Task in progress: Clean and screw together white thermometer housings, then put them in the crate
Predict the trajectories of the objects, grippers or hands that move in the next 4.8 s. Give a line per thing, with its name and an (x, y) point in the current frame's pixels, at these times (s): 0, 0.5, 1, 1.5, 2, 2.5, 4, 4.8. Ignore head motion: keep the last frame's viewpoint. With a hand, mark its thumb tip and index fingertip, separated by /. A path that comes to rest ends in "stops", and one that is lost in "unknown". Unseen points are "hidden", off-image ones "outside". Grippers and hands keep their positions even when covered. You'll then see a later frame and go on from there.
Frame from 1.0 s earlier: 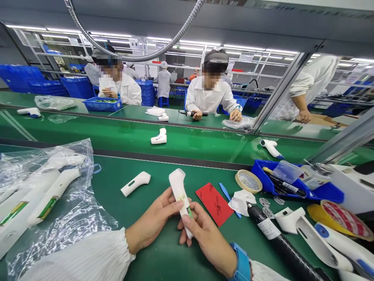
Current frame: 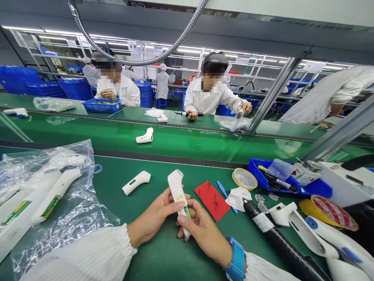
white thermometer housing: (181, 201) (189, 213) (194, 182) (201, 176) (203, 179) (195, 189) (184, 208) (181, 208)
pair of green batteries: (186, 212) (182, 198) (178, 187) (185, 195) hidden hidden (91, 186) (91, 186)
black electric screwdriver: (277, 239) (277, 239) (277, 239) (277, 239) (277, 239) (277, 239) outside (227, 182)
left hand: (184, 200)/(186, 192) (190, 224)/(189, 202) (175, 197)/(175, 180) (184, 194)/(186, 194) (153, 168)/(158, 168) (126, 173)/(126, 161) (186, 193)/(195, 200) (180, 192)/(190, 207)
right hand: (177, 215)/(179, 207) (191, 207)/(191, 200) (198, 185)/(199, 181) (214, 177)/(210, 180) (214, 180)/(210, 183) (205, 187)/(202, 188) outside (258, 189)/(215, 163)

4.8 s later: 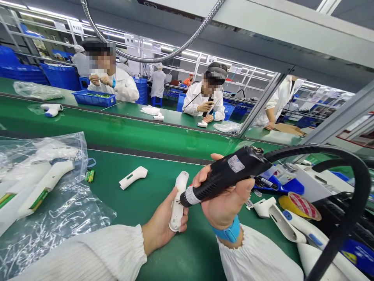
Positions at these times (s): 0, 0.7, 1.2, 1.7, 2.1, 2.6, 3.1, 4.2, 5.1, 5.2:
white thermometer housing: (178, 201) (178, 201) (176, 195) (171, 192) (170, 191) (171, 191) (174, 192) (233, 156) (187, 208) (187, 204)
black electric screwdriver: (225, 175) (226, 176) (243, 170) (237, 181) (221, 188) (222, 185) (255, 191) outside (260, 213) (260, 213)
left hand: (177, 187)/(187, 201) (177, 188)/(186, 202) (184, 193)/(184, 196) (183, 192)/(182, 186) (182, 190)/(184, 185) (183, 192)/(182, 184) (187, 196)/(186, 189) (241, 161)/(239, 162) (189, 196)/(206, 218) (186, 196)/(199, 229)
right hand: (253, 179)/(216, 157) (255, 181)/(212, 165) (276, 176)/(228, 156) (273, 185)/(219, 162) (252, 197)/(202, 179) (252, 193)/(205, 176) (305, 206)/(231, 170) (352, 280)/(352, 250) (197, 230)/(185, 215) (196, 220)/(192, 197)

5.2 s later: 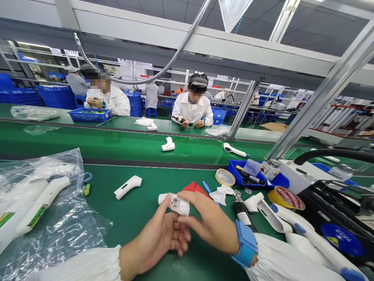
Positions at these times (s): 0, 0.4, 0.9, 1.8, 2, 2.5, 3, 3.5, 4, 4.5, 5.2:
white thermometer housing: (175, 204) (175, 199) (176, 193) (169, 194) (168, 194) (166, 193) (165, 191) (168, 189) (162, 199) (163, 201) (170, 182)
blue plastic pry tool: (209, 192) (209, 192) (209, 192) (210, 191) (207, 174) (182, 186) (177, 186) (178, 185) (180, 185) (192, 183) (205, 181)
left hand: (174, 197)/(186, 225) (182, 202)/(181, 194) (180, 198)/(175, 189) (173, 188)/(170, 187) (172, 186)/(169, 185) (172, 185)/(169, 184) (172, 183)/(169, 181) (174, 182)/(171, 185) (170, 201)/(165, 186) (164, 202)/(170, 188) (178, 198)/(181, 195)
right hand: (183, 217)/(177, 196) (177, 210)/(178, 172) (178, 206)/(179, 167) (205, 185)/(209, 189) (206, 171)/(206, 175) (185, 187)/(182, 190) (180, 189)/(181, 193) (179, 199)/(179, 200) (181, 183)/(186, 190) (173, 191)/(181, 199) (186, 180)/(185, 197)

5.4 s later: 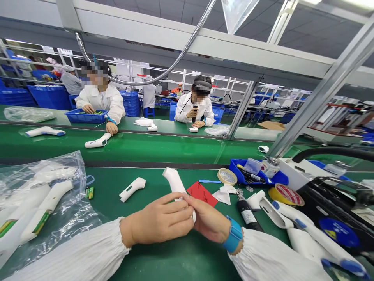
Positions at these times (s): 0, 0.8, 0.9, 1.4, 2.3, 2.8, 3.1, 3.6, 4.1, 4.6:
white thermometer housing: (178, 190) (167, 180) (170, 188) (174, 208) (170, 184) (173, 189) (172, 191) (171, 190) (171, 190) (169, 198)
left hand: (182, 224)/(198, 226) (172, 191)/(176, 183) (176, 198)/(180, 187) (175, 223)/(190, 212) (166, 181)/(168, 199) (164, 181)/(173, 189) (165, 183)/(172, 186) (164, 185)/(169, 192) (166, 187)/(165, 188) (169, 191)/(167, 186)
right hand: (183, 191)/(176, 205) (160, 202)/(161, 191) (165, 210)/(164, 200) (176, 230)/(170, 224) unknown

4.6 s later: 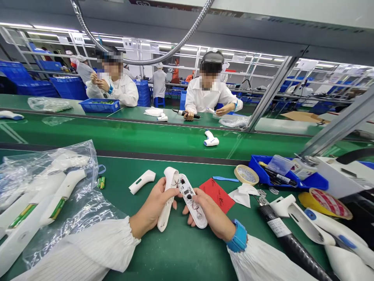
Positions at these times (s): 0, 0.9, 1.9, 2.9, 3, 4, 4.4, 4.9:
left hand: (181, 188)/(178, 182) (183, 195)/(182, 188) (179, 192)/(181, 192) (177, 190)/(181, 184) (177, 190)/(181, 185) (179, 192)/(180, 180) (181, 191)/(181, 182) (181, 189)/(181, 184)
right hand: (191, 195)/(186, 196) (186, 199)/(187, 197) (186, 200)/(187, 187) (191, 198)/(189, 188) (191, 198)/(188, 188) (189, 197)/(188, 188) (196, 188)/(190, 198) (200, 184)/(189, 199)

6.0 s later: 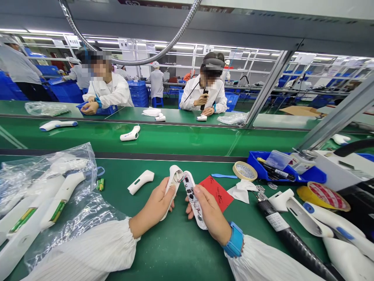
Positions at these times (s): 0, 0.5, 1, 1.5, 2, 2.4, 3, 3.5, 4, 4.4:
white thermometer housing: (182, 194) (186, 195) (186, 195) (185, 197) (185, 195) (184, 195) (185, 191) (201, 214) (184, 187) (174, 196)
left hand: (177, 184)/(178, 183) (184, 203)/(179, 177) (184, 204)/(179, 178) (179, 188)/(182, 180) (183, 188)/(185, 174) (184, 190)/(185, 175) (196, 215)/(186, 180) (200, 238)/(203, 230) (189, 204)/(188, 195) (173, 178)/(185, 193)
right hand: (195, 186)/(188, 194) (185, 193)/(188, 192) (188, 191)/(190, 195) (199, 184)/(189, 193) (191, 189)/(185, 179) (189, 190)/(185, 179) (191, 189)/(186, 181) (217, 170)/(205, 189) (198, 159)/(183, 168) (191, 183)/(190, 173)

